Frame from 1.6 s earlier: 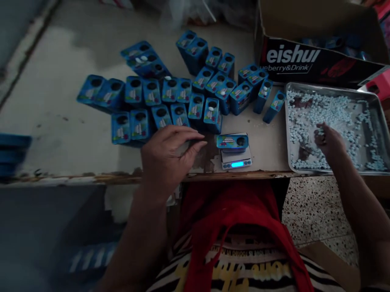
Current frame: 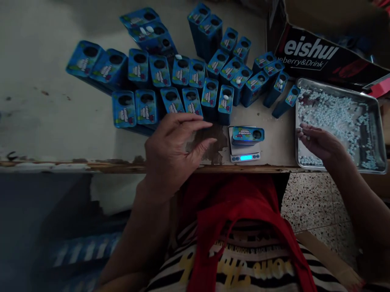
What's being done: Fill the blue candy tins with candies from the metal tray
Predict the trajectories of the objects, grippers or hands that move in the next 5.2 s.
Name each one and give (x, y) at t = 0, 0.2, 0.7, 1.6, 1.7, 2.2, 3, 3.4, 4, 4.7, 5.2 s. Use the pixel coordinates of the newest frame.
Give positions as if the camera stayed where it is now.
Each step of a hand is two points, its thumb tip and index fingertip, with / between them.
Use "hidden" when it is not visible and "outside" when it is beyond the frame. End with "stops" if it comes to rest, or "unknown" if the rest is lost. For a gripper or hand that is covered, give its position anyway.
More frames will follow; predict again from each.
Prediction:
blue candy tin: (247, 135) (247, 135) (247, 135) outside outside outside (5, 94) stops
blue candy tin: (225, 103) (225, 103) (225, 103) (237, 106) (233, 106) (246, 136) (248, 137) (250, 137) (246, 135) (244, 136) (247, 134)
left hand: (213, 136)/(210, 126) (215, 136)/(209, 119) (232, 143)/(234, 128) unknown
right hand: (299, 129)/(301, 129) (280, 118)/(282, 119) (254, 125)/(265, 127) (243, 103)/(238, 105) (246, 105)/(243, 109) (253, 137)/(251, 135) (283, 137)/(284, 139) (282, 140)/(282, 136) (257, 130)/(256, 128) (255, 130)/(248, 132) (320, 133)/(331, 122)

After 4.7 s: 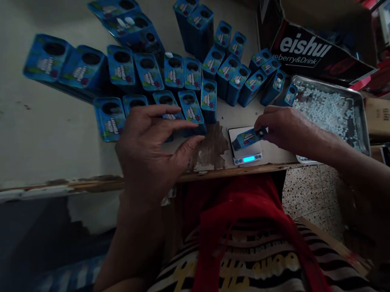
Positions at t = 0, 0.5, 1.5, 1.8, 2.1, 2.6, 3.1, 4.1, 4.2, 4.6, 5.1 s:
left hand: (203, 135)/(196, 125) (215, 140)/(211, 137) (221, 136)/(220, 133) (223, 142)/(223, 136) (220, 142)/(222, 136) (206, 145)/(208, 139) (211, 147)/(214, 142) (220, 151)/(225, 143) (217, 151)/(223, 144) (209, 152)/(214, 145) (204, 150)/(211, 144)
right hand: (260, 132)/(253, 134) (316, 129)/(324, 117) unknown

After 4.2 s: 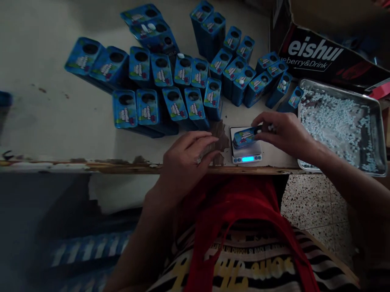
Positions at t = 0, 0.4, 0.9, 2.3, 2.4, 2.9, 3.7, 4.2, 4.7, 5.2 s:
blue candy tin: (247, 136) (247, 137) (249, 137) (249, 137) (249, 137) (249, 137) (244, 137) (249, 136) (251, 136) (255, 135)
left hand: (214, 148)/(220, 141) (205, 147)/(211, 141) (201, 146)/(208, 140) (242, 146)/(232, 119) (241, 147)/(230, 118) (241, 156)/(231, 124) (216, 149)/(211, 131) (228, 146)/(226, 134) (243, 146)/(241, 126) (252, 144)/(253, 128)
right hand: (253, 134)/(253, 131) (259, 130)/(253, 131) (260, 122)/(252, 121) (298, 140)/(299, 129) (298, 139)/(297, 134) (322, 130)/(323, 132) (244, 134)/(251, 135) (322, 117)/(321, 120) (298, 124)/(299, 118) (282, 111)/(283, 104)

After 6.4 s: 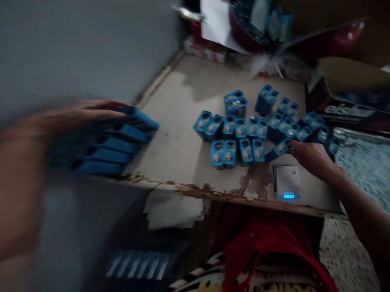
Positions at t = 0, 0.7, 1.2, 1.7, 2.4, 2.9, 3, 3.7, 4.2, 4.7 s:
blue candy tin: (133, 118) (157, 132) stops
blue candy tin: (280, 149) (292, 177) (291, 178) (302, 179) (302, 181) (308, 180) (308, 180) (308, 180) (308, 180) (361, 178)
right hand: (290, 152)/(291, 152) (317, 179)/(313, 171) (298, 176)/(294, 173) unknown

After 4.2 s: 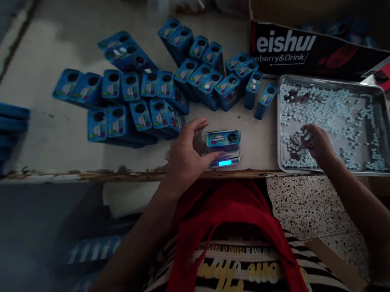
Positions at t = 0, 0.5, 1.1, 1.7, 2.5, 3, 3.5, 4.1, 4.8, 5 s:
blue candy tin: (222, 140) (290, 128) (280, 126) (217, 138) (205, 138) (205, 138) (205, 138) (276, 92) (276, 110) (224, 129)
left hand: (225, 149)/(211, 124) (288, 136)/(292, 121) (285, 137)/(281, 121) (224, 149)/(218, 134) (188, 151)/(181, 129) (183, 151)/(173, 130) (204, 153)/(184, 127) (289, 123)/(299, 128) (274, 122)/(269, 103) (230, 137)/(219, 121)
right hand: (301, 127)/(303, 134) (345, 89)/(319, 104) (333, 107)/(326, 121) (291, 125)/(293, 125) (235, 113)/(241, 115) (223, 115)/(230, 117) (251, 112)/(257, 114) (299, 111)/(286, 113) (316, 113)/(311, 112) (306, 131)/(308, 126)

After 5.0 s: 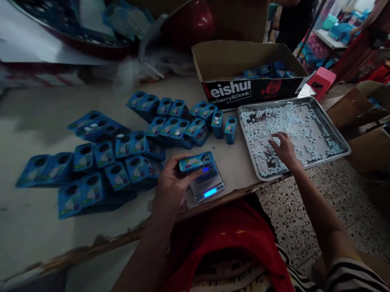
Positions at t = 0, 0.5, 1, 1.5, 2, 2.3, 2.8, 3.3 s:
blue candy tin: (196, 163) (188, 176) (184, 178) (184, 178) (184, 178) (184, 178) (198, 172) (206, 159)
left hand: (204, 167)/(192, 157) (188, 189)/(168, 169) (194, 193)/(161, 169) (185, 190)/(144, 172) (194, 186)/(162, 168) (198, 182)/(168, 161) (196, 176)/(196, 164) (203, 164)/(202, 155)
right hand: (271, 140)/(271, 136) (259, 135)/(260, 131) (259, 135)/(260, 129) (260, 134)/(262, 127) (261, 133)/(263, 126) (260, 133)/(262, 126) (258, 129)/(259, 126) (223, 156)/(220, 157)

